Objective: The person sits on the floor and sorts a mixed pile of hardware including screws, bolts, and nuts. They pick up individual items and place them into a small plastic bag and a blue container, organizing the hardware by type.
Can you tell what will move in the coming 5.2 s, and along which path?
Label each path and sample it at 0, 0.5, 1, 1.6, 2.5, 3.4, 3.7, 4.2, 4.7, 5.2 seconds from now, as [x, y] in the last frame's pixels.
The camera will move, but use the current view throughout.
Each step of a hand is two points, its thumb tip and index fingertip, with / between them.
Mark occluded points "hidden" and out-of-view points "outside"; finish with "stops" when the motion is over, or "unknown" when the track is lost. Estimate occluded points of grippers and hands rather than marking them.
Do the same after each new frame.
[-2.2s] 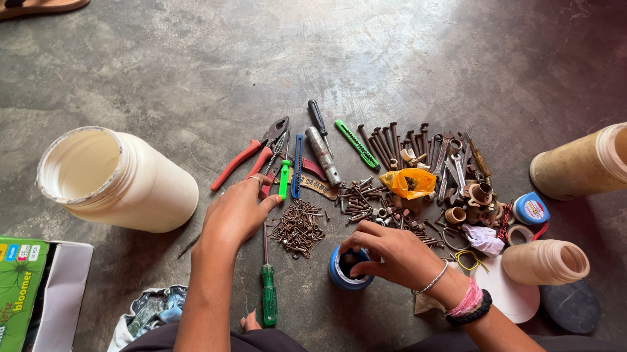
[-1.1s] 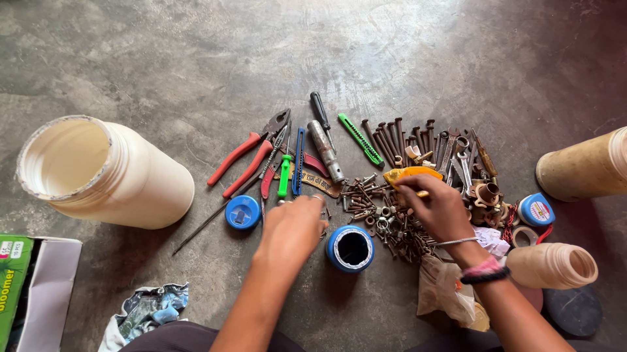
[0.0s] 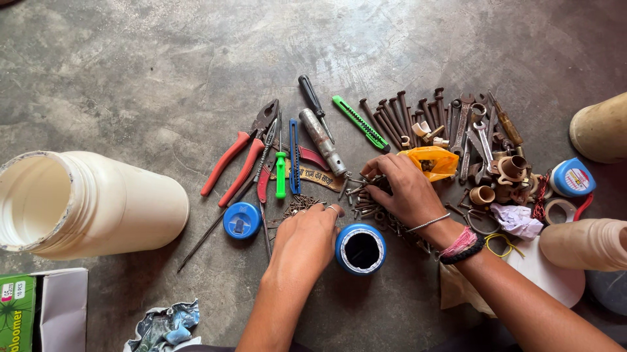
dark metal bolt: hidden [355, 179] [349, 185] [358, 181] [344, 175] [334, 185] [343, 177] [369, 228] hidden hidden
left hand: [333, 226]/[336, 212] [348, 218]/[338, 183] [351, 189]/[348, 178] [344, 183]/[344, 176] [347, 179]/[344, 171] [280, 149]/[283, 141] [279, 153]/[282, 144] [278, 151]/[280, 143] [282, 151]/[283, 143] [286, 151]/[288, 144]
right hand: [370, 189]/[370, 172] [365, 187]/[363, 174] [360, 185]/[358, 175] [375, 191]/[375, 176] [363, 186]/[366, 165] [358, 186]/[338, 171] [353, 192]/[339, 182] [374, 219]/[360, 216] [381, 178]/[379, 172] [376, 180]/[381, 171]

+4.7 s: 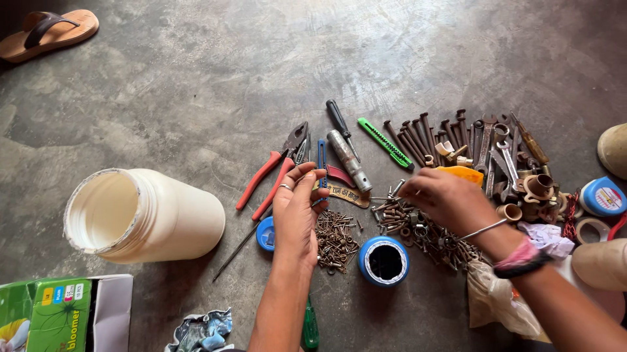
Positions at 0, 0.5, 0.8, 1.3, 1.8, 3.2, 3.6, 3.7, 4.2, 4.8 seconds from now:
small blue jar: [383, 261] [383, 261] [383, 261] [383, 261] [383, 261] [383, 261] [383, 261] [383, 261] [383, 261] [396, 260]
left hand: [311, 174]/[312, 167] [314, 175]/[316, 168] [343, 178]/[342, 168] [358, 187]/[367, 179] [354, 184]/[361, 176] [350, 177]/[359, 172] [348, 176]/[357, 172] [343, 176]/[352, 171] [321, 171]/[338, 172] [380, 241]/[380, 224]
right hand: [405, 201]/[403, 194] [400, 203]/[405, 194] [419, 181]/[420, 172] [417, 216]/[419, 204] [418, 223]/[419, 208] [421, 215]/[424, 202] [422, 208]/[421, 197] [420, 204]/[411, 195] [422, 184]/[426, 174] [418, 191]/[422, 183]

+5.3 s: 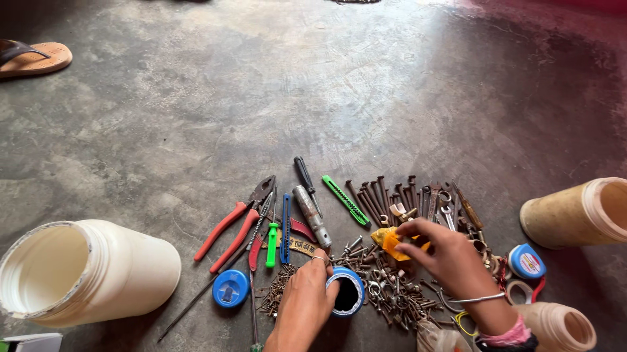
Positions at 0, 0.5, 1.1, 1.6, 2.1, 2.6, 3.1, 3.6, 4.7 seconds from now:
small yellow plastic bag: [397, 242] [384, 247] stops
left hand: [334, 280]/[325, 264] [339, 281]/[322, 266] [342, 280]/[327, 262] [337, 279]/[323, 255] [344, 264]/[327, 258] [341, 259]/[326, 254] [310, 217]/[325, 229] [310, 226]/[317, 222] [308, 245]/[314, 243]
right hand: [399, 248]/[400, 230] [368, 272]/[379, 272] outside outside [357, 323]/[359, 308] [385, 275]/[382, 263] [380, 257]/[376, 247] [357, 264]/[351, 241] [394, 232]/[386, 226]

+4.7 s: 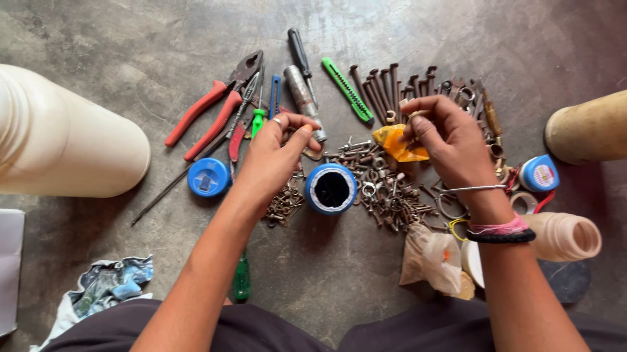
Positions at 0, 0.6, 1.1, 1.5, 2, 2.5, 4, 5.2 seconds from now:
small blue jar: [330, 189] [330, 189] [330, 189] [330, 189] [330, 189] [330, 189] [330, 189] [345, 189]
thin metal screw: hidden hidden hidden hidden [349, 135] [355, 137] [368, 174] hidden
left hand: [308, 127]/[315, 126] [326, 147]/[319, 147] [321, 145]/[316, 144] [299, 125]/[303, 118] [352, 135]/[349, 138] [348, 138]/[355, 138] [360, 172]/[368, 165] [343, 227]/[361, 181]
right hand: [414, 118]/[405, 111] [373, 152]/[377, 140] [371, 159]/[387, 152] [387, 138]/[391, 137] [369, 147]/[373, 125] [368, 151]/[369, 124] [412, 137]/[408, 123] [364, 152]/[363, 128]

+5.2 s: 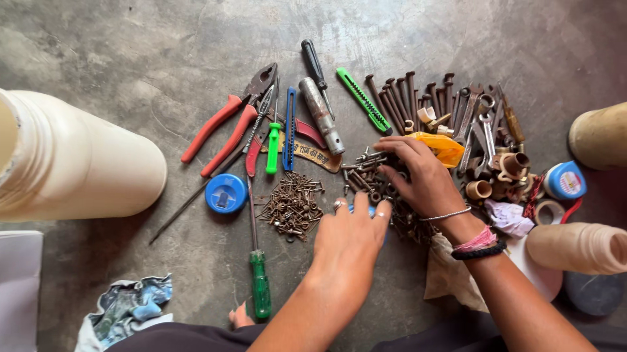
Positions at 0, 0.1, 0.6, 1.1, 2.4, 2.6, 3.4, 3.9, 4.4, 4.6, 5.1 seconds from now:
small blue jar: [363, 213] [357, 220] [355, 238] stops
left hand: [359, 249]/[378, 201] [360, 264]/[371, 213] [338, 189]/[333, 173] [336, 193]/[336, 179] [334, 182]/[322, 167] [335, 183]/[323, 167] [336, 181]/[326, 168] [338, 188]/[331, 171] [339, 190]/[330, 167] [337, 196]/[337, 161] [342, 186]/[334, 164]
right hand: [380, 171]/[379, 147] [380, 171]/[385, 159] [375, 191]/[385, 183] [411, 162]/[413, 154] [399, 221]/[389, 212] [384, 248]/[378, 236] [363, 229]/[362, 210] [355, 187]/[364, 129] [362, 187]/[363, 147] [409, 150]/[406, 121] [380, 181]/[388, 166]

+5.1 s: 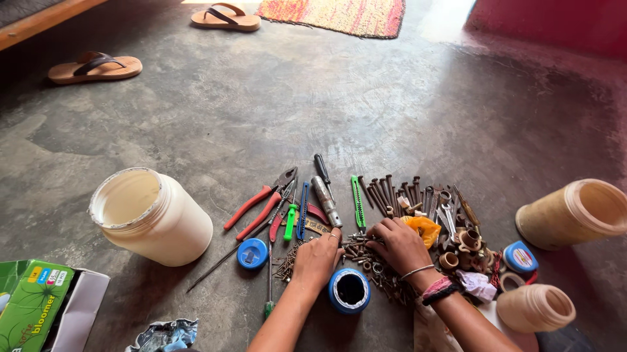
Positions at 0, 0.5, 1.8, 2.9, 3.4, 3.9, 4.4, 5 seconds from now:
small yellow plastic bag: [422, 230] [405, 237] [413, 236] [419, 219] stops
left hand: [342, 250]/[336, 233] [335, 241]/[328, 230] [325, 262]/[323, 249] [341, 261]/[338, 254] [336, 266]/[337, 260] [336, 272]/[341, 260] [351, 239]/[340, 221] [352, 222]/[350, 216]
right hand: [369, 244]/[374, 233] [406, 241]/[407, 228] [406, 249]/[407, 238] [389, 253]/[391, 240] [394, 248]/[381, 235] [375, 239]/[379, 227] [378, 214]/[377, 210] [379, 222]/[377, 214]

